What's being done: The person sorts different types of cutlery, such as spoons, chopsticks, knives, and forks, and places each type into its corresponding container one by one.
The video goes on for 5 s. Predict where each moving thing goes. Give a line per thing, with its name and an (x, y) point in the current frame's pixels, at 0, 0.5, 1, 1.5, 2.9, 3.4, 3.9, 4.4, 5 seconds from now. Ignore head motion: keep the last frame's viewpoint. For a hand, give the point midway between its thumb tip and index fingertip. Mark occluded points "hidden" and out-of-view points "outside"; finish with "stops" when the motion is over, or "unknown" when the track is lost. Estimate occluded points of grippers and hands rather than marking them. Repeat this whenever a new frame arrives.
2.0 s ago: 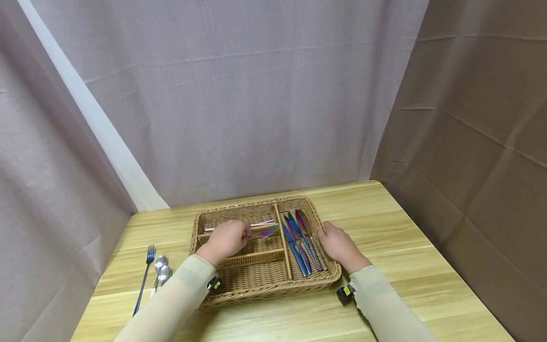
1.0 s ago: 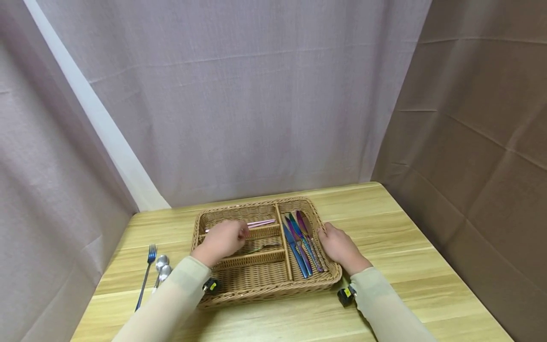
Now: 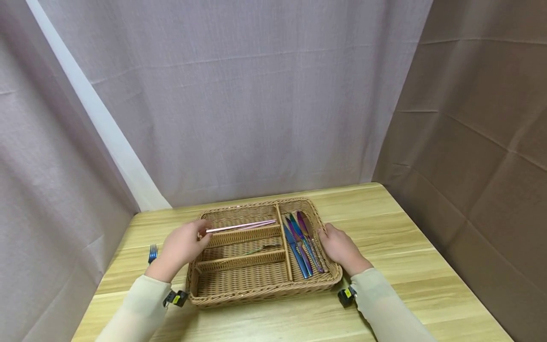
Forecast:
blue fork: (153, 255) (153, 255) (153, 255) (143, 280) (142, 277) (142, 276) (145, 267) (160, 257) (182, 248)
left hand: (222, 230) (187, 245) (157, 264) (161, 273) (157, 277) (156, 276) (159, 269) (175, 259) (195, 248)

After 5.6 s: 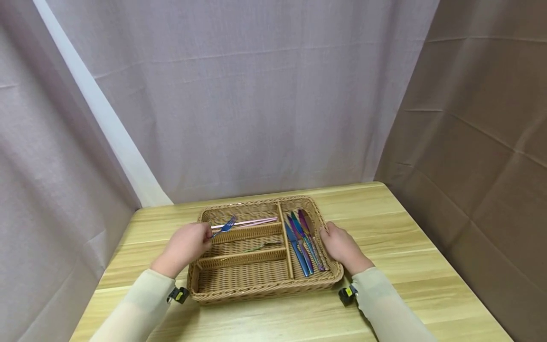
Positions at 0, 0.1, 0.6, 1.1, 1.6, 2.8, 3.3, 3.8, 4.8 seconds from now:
blue fork: (209, 237) (213, 238) (233, 238) (246, 240) (248, 240) (247, 249) stops
left hand: (218, 241) (222, 240) (238, 240) (251, 241) (252, 238) (250, 239) (237, 236) (208, 240) (175, 280)

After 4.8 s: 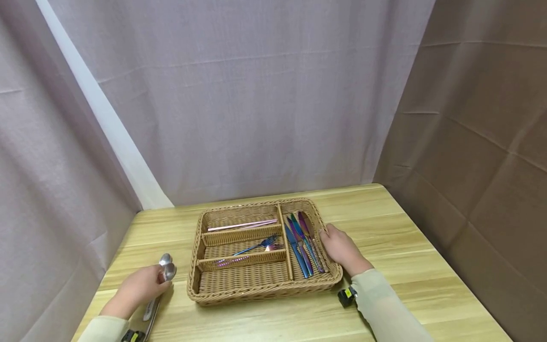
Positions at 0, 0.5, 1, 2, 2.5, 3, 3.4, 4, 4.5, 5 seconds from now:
white-handled spoon: (157, 286) (157, 284) (155, 285) (155, 279) (163, 269) (179, 264) (195, 259) (217, 258) (231, 263) (239, 270)
left hand: (176, 282) (168, 287) (167, 287) (167, 281) (177, 272) (191, 265) (207, 261) (227, 258) (240, 265) (247, 272)

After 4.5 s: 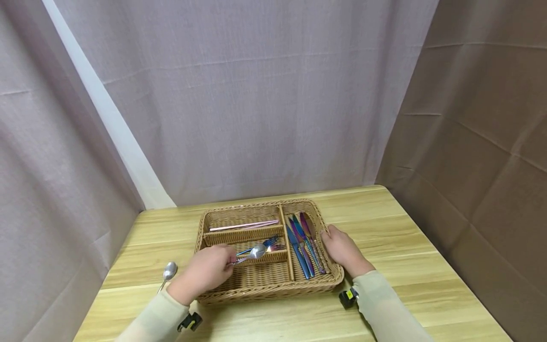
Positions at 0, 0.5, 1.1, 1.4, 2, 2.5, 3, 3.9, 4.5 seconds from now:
white-handled spoon: (232, 263) (240, 270) (242, 276) (243, 275) (252, 278) stops
left hand: (241, 265) (248, 273) (250, 277) (250, 277) (252, 277) (249, 271) (237, 255) (203, 261) (184, 275)

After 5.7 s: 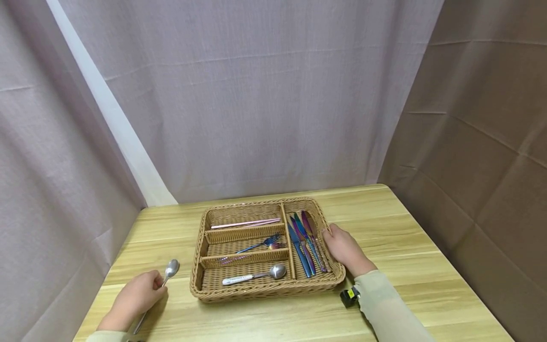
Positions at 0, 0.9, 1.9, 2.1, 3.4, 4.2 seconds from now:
long silver spoon: (155, 297) (154, 297) (158, 287) (162, 281) (217, 260) (232, 269)
left hand: (174, 287) (173, 286) (177, 281) (180, 276) (234, 257) (249, 267)

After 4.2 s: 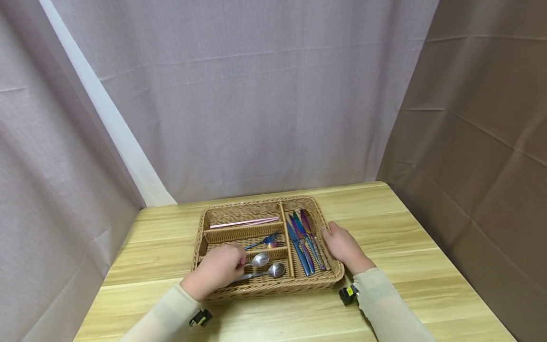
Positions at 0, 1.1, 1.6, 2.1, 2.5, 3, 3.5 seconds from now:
long silver spoon: (231, 269) (232, 274) (242, 273) stops
left hand: (248, 266) (250, 272) (247, 271) (233, 251) (215, 243) stops

